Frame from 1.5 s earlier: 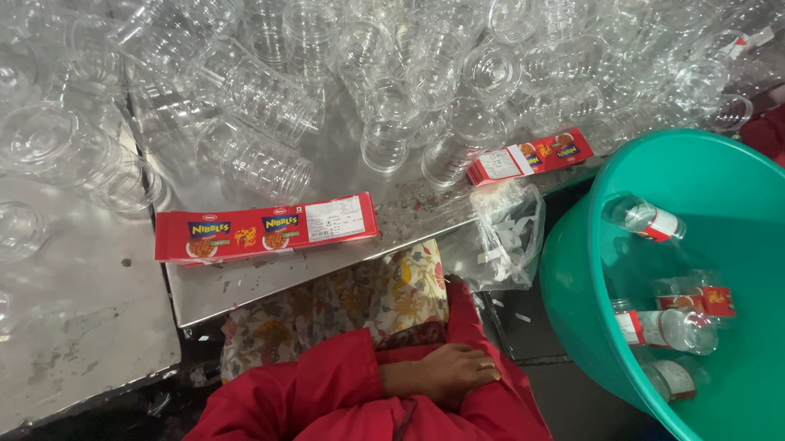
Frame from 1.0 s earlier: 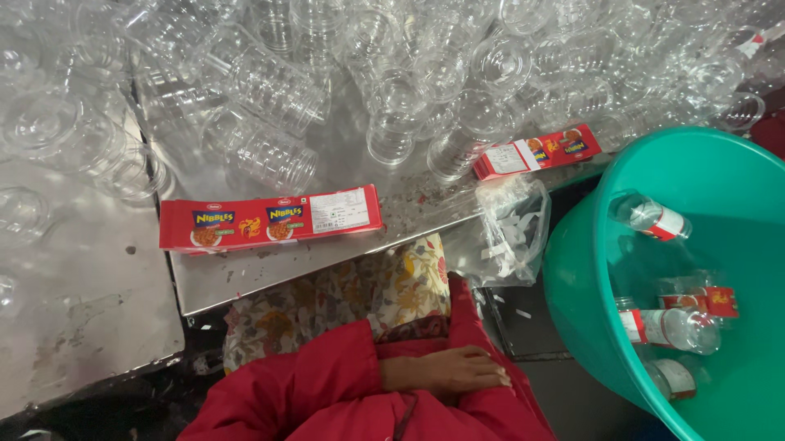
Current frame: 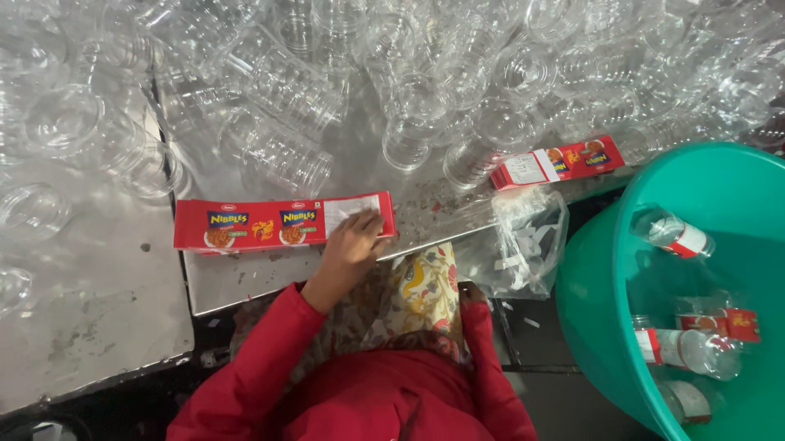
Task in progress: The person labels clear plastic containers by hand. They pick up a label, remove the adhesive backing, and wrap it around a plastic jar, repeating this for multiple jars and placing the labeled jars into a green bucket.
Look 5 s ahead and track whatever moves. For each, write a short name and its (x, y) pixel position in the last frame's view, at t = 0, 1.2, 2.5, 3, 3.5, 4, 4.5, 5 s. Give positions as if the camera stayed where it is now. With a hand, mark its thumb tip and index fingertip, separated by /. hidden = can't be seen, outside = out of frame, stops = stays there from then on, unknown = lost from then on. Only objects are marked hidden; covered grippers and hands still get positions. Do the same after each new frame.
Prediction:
red Nibbles label: (285, 222) (316, 290) (322, 291) (291, 351) (294, 347) (292, 364) (310, 354) (425, 341)
left hand: (388, 241)/(378, 219) (348, 323)/(346, 314) (300, 322)/(280, 305) (360, 337)/(357, 331) (362, 323)/(361, 315) (365, 335)/(366, 327) (361, 335)/(358, 329) (419, 358)/(424, 331)
right hand: (455, 287)/(453, 285) (363, 312)/(358, 302) (373, 328)/(381, 322) (370, 329)/(366, 322) (389, 303)/(381, 298) (384, 311)/(380, 309) (536, 231)/(540, 226) (417, 344)/(401, 343)

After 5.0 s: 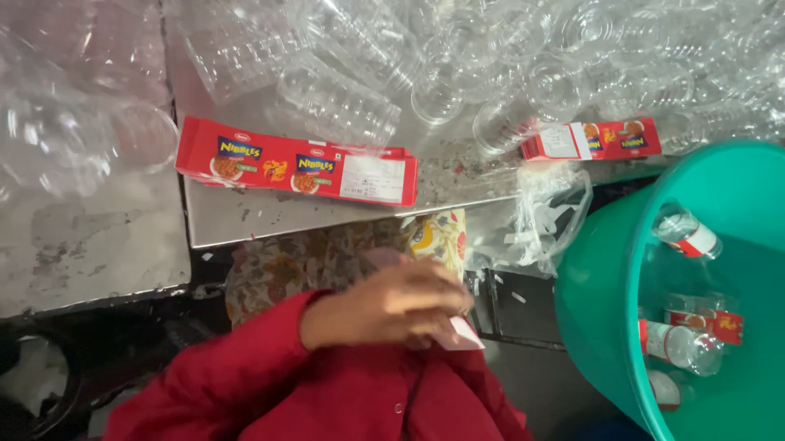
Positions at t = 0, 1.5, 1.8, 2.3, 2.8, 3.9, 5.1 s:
red Nibbles label: (429, 306) (401, 305) (392, 295) (391, 318) (379, 254) (773, 236) hidden
clear plastic jar: (337, 103) (381, 296) (377, 299) (388, 315) (348, 271) outside hidden
red Nibbles label: hidden (295, 171) (295, 171) (295, 171) (295, 171) (405, 294) (356, 293)
left hand: (448, 327)/(459, 301) (341, 272)/(354, 248) (368, 319)/(352, 250) (347, 343)/(324, 315) (355, 284)/(327, 284) (384, 277)/(392, 285) (368, 286)/(368, 279)
right hand: (427, 309)/(410, 306) (400, 307)/(407, 269) (389, 299)/(395, 260) (403, 253)/(401, 248) (405, 287)/(471, 292) (670, 252)/(761, 294) (376, 284)/(368, 260)

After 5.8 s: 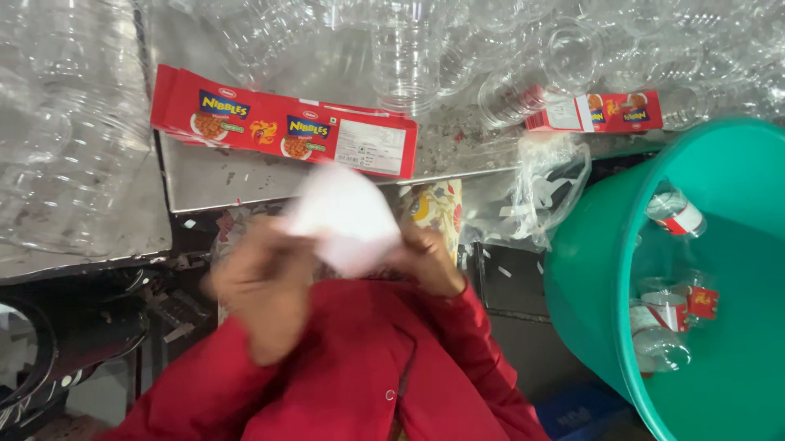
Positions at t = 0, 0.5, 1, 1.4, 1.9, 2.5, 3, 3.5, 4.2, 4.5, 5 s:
red Nibbles label: (343, 220) (330, 264) (310, 232) (380, 251) (459, 243) (502, 231) (411, 270) (402, 256) (412, 206) (411, 199) (479, 211)
clear plastic jar: hidden hidden hidden hidden hidden (397, 43) (390, 269) (387, 270) (417, 200) (414, 199) (479, 211)
left hand: (312, 242)/(303, 241) (369, 271)/(363, 256) (359, 247)/(359, 239) (425, 315)/(450, 296) unknown
right hand: (416, 241)/(408, 248) (378, 273)/(383, 270) (546, 182)/(559, 179) (419, 252)/(401, 249) (465, 257)/(447, 212) (483, 243)/(485, 197) (410, 275)/(414, 234) (397, 262)/(399, 222) (427, 235)/(468, 229) (394, 235)/(403, 215) (523, 224)/(551, 185)

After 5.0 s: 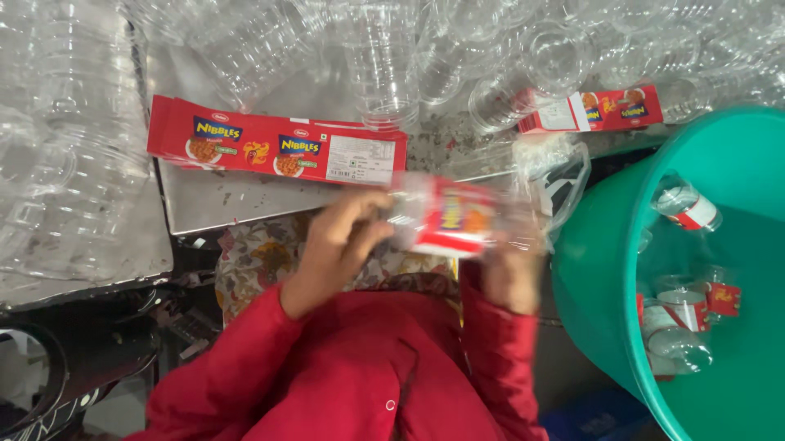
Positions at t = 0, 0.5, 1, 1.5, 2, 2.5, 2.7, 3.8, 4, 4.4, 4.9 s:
red Nibbles label: (454, 218) (656, 259) stops
clear plastic jar: (456, 218) (657, 259) stops
red Nibbles label: (278, 145) (281, 141) (358, 207) (345, 275) (358, 299) (273, 227) (285, 263) (307, 282) (302, 282) (349, 274) (347, 263)
left hand: (381, 219)/(375, 200) (377, 188)/(385, 177) (386, 251)/(383, 246) (354, 269)/(353, 259) (392, 303)/(393, 292) (229, 246)/(209, 241) (344, 274)/(340, 253) (368, 268)/(369, 258) (363, 267)/(365, 255) (377, 274)/(377, 264) (368, 264)/(373, 254)
right hand: (513, 226)/(540, 185) (532, 221)/(548, 198) (400, 175)/(399, 132) (365, 272)/(359, 254) (487, 208)/(477, 206) (390, 255)/(384, 238) (366, 286)/(369, 274) (379, 254)/(376, 249) (373, 262)/(373, 252) (473, 219)/(467, 216) (499, 226)/(462, 239)

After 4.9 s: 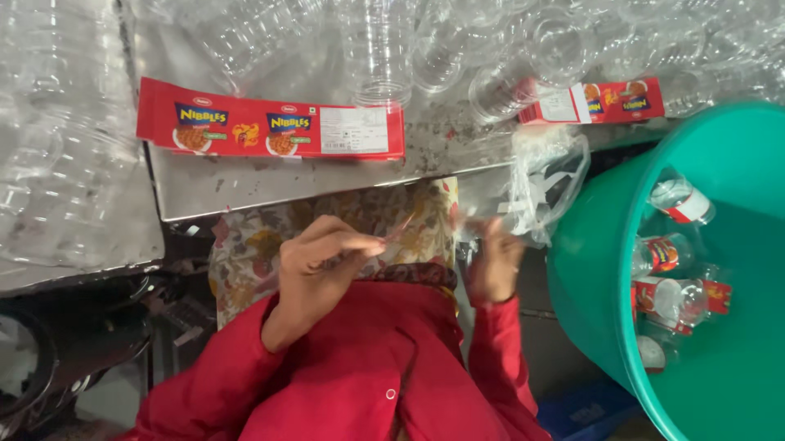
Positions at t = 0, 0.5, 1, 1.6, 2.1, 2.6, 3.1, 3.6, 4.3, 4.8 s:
red Nibbles label: (350, 251) (388, 277) (413, 253) (363, 276) (366, 258) (367, 213) (353, 212) (369, 253) (724, 209) hidden
clear plastic jar: (51, 220) (51, 220) (178, 217) (346, 277) (354, 272) (368, 214) (356, 214) (333, 232) (727, 210) hidden
red Nibbles label: (271, 125) (271, 125) (271, 125) (271, 125) (271, 125) (271, 125) (271, 125) (271, 125) (454, 245) (340, 266)
left hand: (368, 255)/(374, 244) (260, 215)/(225, 177) (229, 265)/(115, 200) (337, 289)/(320, 226) (334, 287)/(324, 241) (352, 262)/(326, 262) (305, 226)/(317, 245) (356, 254)/(344, 259) (424, 275)/(443, 253) (375, 275)/(377, 265)
right hand: (501, 222)/(463, 234) (391, 271)/(377, 238) (403, 254)/(411, 214) (358, 287)/(362, 241) (364, 259)/(369, 223) (400, 227)/(413, 179) (360, 248)/(348, 241) (385, 247)/(383, 218) (487, 238)/(485, 230) (390, 261)/(386, 242)

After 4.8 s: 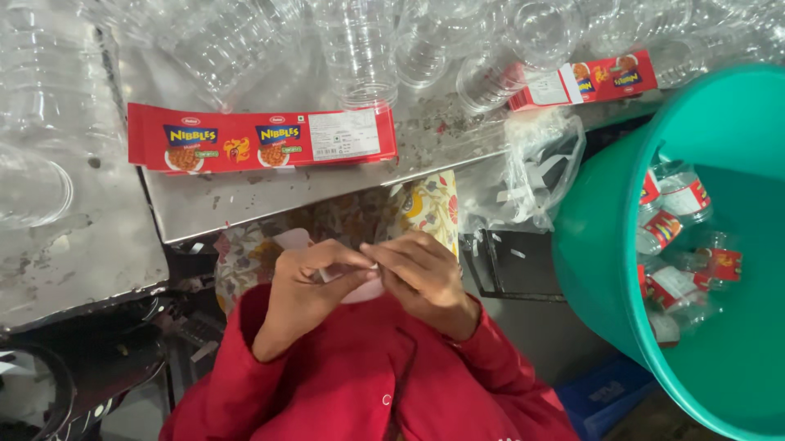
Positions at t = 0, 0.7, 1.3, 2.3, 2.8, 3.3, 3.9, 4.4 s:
red Nibbles label: (331, 269) (318, 253) (226, 251) (289, 268) (287, 288) (401, 276) (485, 230) (371, 276)
clear plastic jar: (359, 51) (359, 51) (359, 51) (359, 51) (359, 51) (359, 51) (382, 117) (356, 269)
left hand: (367, 274)/(368, 264) (360, 261)/(361, 250) (187, 260)/(146, 268) (355, 264)/(357, 258) (369, 278)/(369, 271) (414, 284)/(434, 262) (384, 173)/(351, 65) (319, 270)/(320, 223)
right hand: (381, 259)/(374, 241) (373, 243)/(367, 238) (381, 248)/(377, 251) (367, 256)/(363, 243) (544, 170)/(558, 157) (420, 247)/(395, 241) (487, 226)/(471, 201) (371, 282)/(377, 237)

